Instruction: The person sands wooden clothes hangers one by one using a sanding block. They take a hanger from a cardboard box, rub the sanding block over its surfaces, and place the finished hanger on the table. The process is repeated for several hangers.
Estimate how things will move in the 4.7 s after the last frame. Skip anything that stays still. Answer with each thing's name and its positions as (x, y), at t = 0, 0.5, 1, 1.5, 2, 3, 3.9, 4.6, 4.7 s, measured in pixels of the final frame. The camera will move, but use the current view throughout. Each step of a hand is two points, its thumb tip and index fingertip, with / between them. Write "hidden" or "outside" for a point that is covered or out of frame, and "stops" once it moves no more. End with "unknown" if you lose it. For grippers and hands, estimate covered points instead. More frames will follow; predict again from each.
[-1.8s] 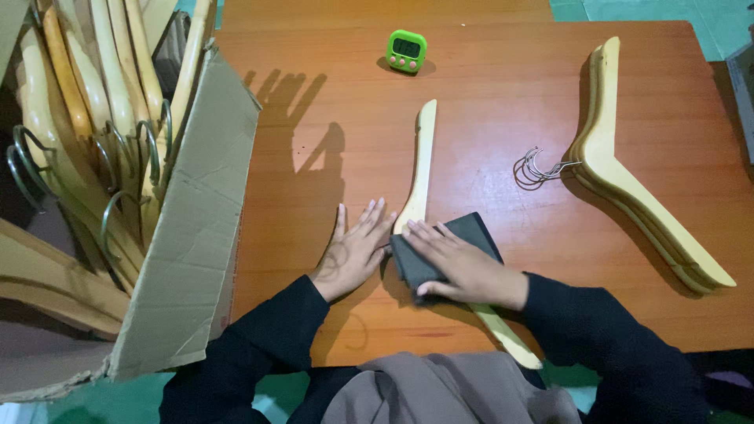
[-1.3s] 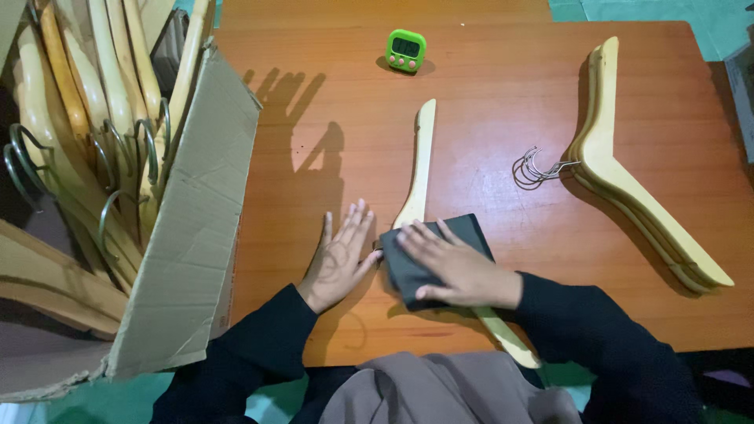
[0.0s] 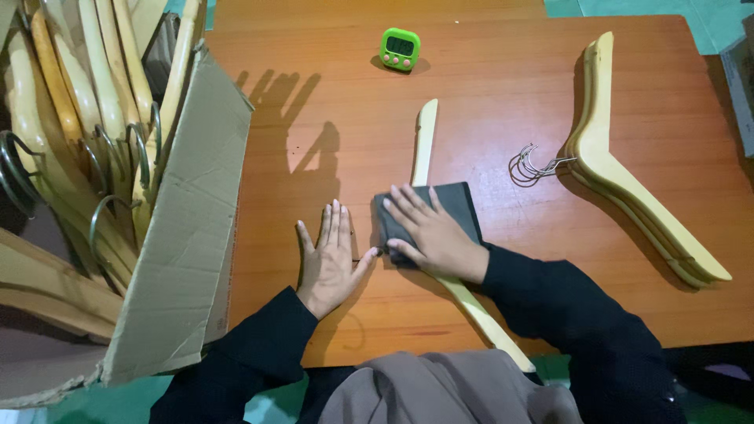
wooden hanger: (410, 236) (410, 240) (408, 241) (411, 242) (412, 243) (408, 242) (427, 235) (615, 166) (615, 161)
dark gray sanding pad: (428, 225) (435, 217) (414, 228) (414, 231) (419, 235) (492, 219) (488, 230) stops
left hand: (373, 253)/(340, 208) (366, 260)/(346, 216) (362, 264)/(346, 221) (355, 262)/(347, 222) (357, 262)/(348, 222) (404, 274)/(380, 209) (437, 267)/(411, 188) (610, 194)/(601, 120) (617, 191)/(604, 117)
right hand: (391, 245)/(388, 200) (402, 233)/(400, 195) (382, 259)/(372, 224) (380, 266)/(366, 232) (386, 264)/(375, 231) (449, 236)/(459, 192) (450, 272)/(446, 236) (638, 205)/(638, 166) (637, 208)/(643, 166)

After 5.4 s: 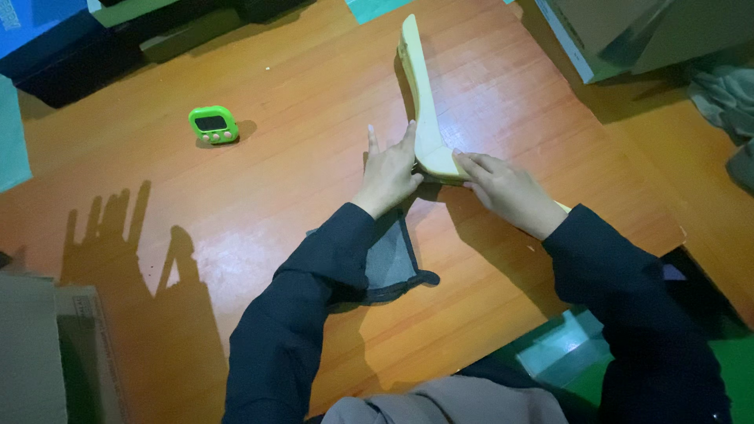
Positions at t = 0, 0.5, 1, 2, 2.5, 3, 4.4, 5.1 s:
wooden hanger: (436, 159) (427, 158) (411, 163) stops
left hand: (418, 179)/(407, 120) (422, 187)/(398, 121) (335, 253)/(301, 193) outside outside outside (119, 395)/(97, 358) (121, 407)/(89, 376)
right hand: (471, 181)/(456, 153) (453, 194)/(444, 150) (350, 252)/(335, 212) (30, 409)/outside outside outside (206, 348)/(166, 343) (183, 361)/(141, 373)

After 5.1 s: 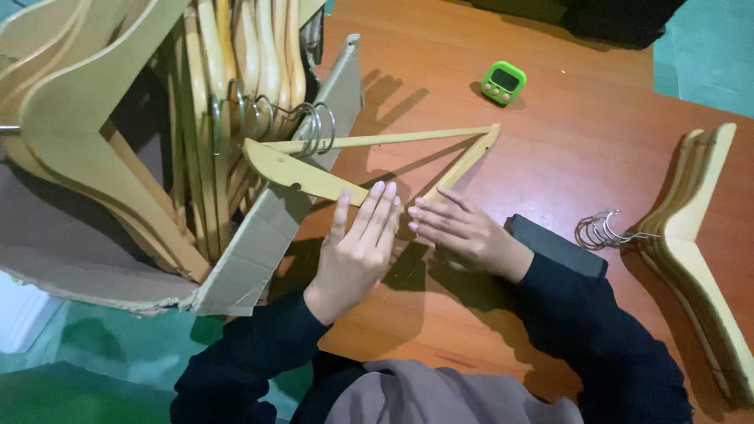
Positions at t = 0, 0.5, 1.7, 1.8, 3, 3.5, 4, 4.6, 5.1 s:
dark gray sanding pad: (556, 253) (556, 253) (556, 253) (556, 253) (573, 270) (523, 297) (527, 284) (525, 298) (529, 287)
wooden hanger with crossbar: (398, 212) (387, 215) (406, 211) (420, 218) (472, 264) (473, 280) (475, 284) (465, 284) (463, 286)
left hand: (389, 236)/(392, 198) (341, 192)/(292, 146) (309, 208)/(305, 158) (313, 206)/(310, 158) (443, 278)/(453, 244) (448, 300)/(458, 256) (441, 289)/(454, 254) (431, 288)/(441, 257) (434, 292)/(448, 261)
right hand: (432, 240)/(415, 225) (361, 171)/(333, 134) (373, 237)/(391, 168) (403, 241)/(409, 188) (532, 284)/(537, 259) (513, 315)/(509, 278) (492, 274)/(486, 245) (473, 299)/(466, 260) (470, 304)/(470, 265)

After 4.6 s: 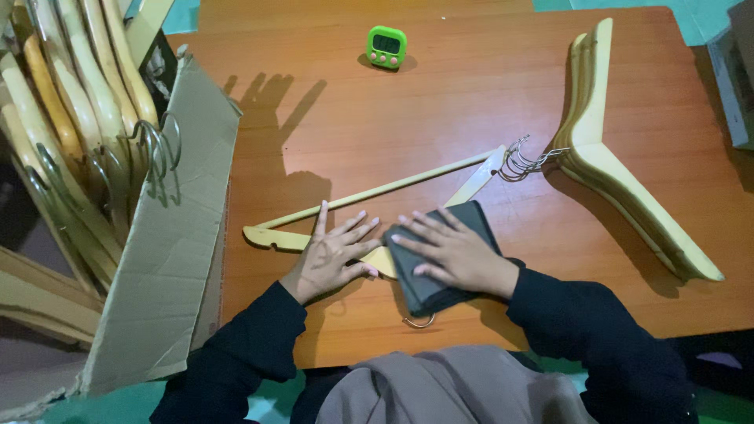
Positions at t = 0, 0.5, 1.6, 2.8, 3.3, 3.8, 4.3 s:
dark gray sanding pad: (445, 257) (448, 245) (459, 238) (478, 214) (469, 224) (445, 244) (446, 247)
wooden hanger with crossbar: (406, 259) (405, 262) (401, 262) (391, 256) (372, 258) stops
left hand: (376, 275)/(378, 241) (379, 278)/(384, 243) (377, 277)/(381, 245) (401, 276)/(382, 222) (393, 268)/(368, 218) stops
right hand: (415, 271)/(396, 237) (416, 277)/(403, 240) (418, 262)/(406, 226) (439, 218)/(434, 187) (431, 228)/(427, 196) (409, 258)/(397, 226) (412, 262)/(401, 231)

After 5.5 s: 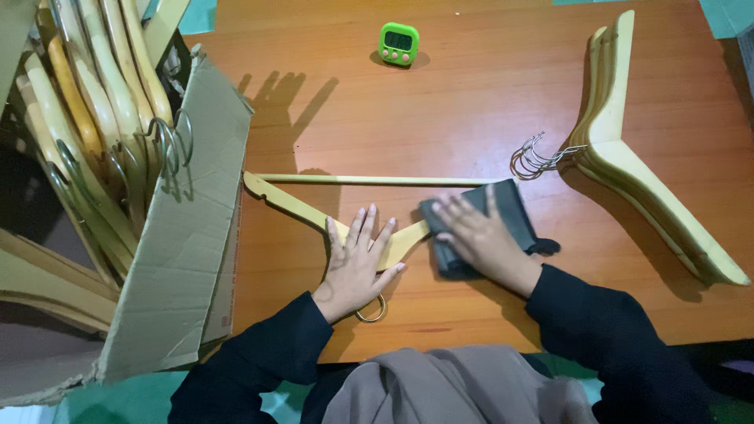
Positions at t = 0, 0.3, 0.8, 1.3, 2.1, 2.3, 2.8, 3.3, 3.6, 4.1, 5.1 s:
dark gray sanding pad: (478, 230) (510, 213) (494, 218) (484, 230) (490, 242) (510, 246) (444, 211) (482, 227) (440, 204) (494, 241) (473, 219)
left hand: (402, 265)/(390, 219) (402, 268)/(394, 223) (401, 268)/(394, 224) (399, 280)/(398, 236) (394, 283)/(401, 241) (392, 276)/(391, 236) (394, 286)/(400, 249) (391, 287)/(399, 248) (392, 287)/(399, 251) (394, 288)/(400, 251) (402, 289)/(396, 241)
right hand: (441, 238)/(437, 205) (474, 203)/(480, 173) (456, 218)/(454, 186) (448, 237)/(438, 206) (455, 252)/(441, 221) (477, 249)/(468, 216) (409, 221)/(400, 190) (463, 241)/(435, 211) (429, 213)/(397, 188) (477, 253)/(449, 223) (460, 230)/(427, 207)

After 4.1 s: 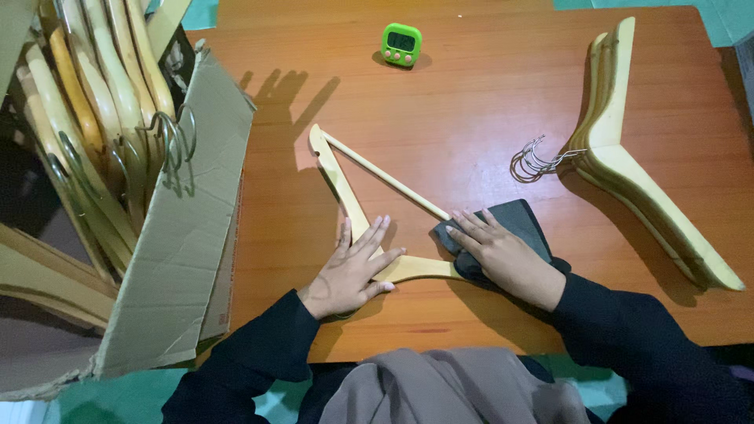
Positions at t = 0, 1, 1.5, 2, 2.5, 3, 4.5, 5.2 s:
dark gray sanding pad: (495, 241) (474, 219) (437, 196) (405, 178) (426, 191) (422, 180) (419, 205) (389, 180)
wooden hanger with crossbar: (375, 266) (382, 264) (380, 263) (380, 263) (381, 264) (405, 273) (424, 296) (422, 299)
left hand: (394, 287)/(400, 250) (402, 288)/(397, 240) (403, 286)/(370, 217) (402, 284)/(368, 215) (404, 286)/(356, 210) (417, 293)/(385, 231) (407, 289)/(358, 224) (418, 319)/(376, 242)
right hand: (477, 253)/(450, 223) (460, 231)/(429, 207) (424, 207)/(397, 180) (392, 180)/(368, 157) (415, 198)/(386, 172) (404, 182)/(383, 158) (387, 219)/(376, 193) (365, 194)/(350, 173)

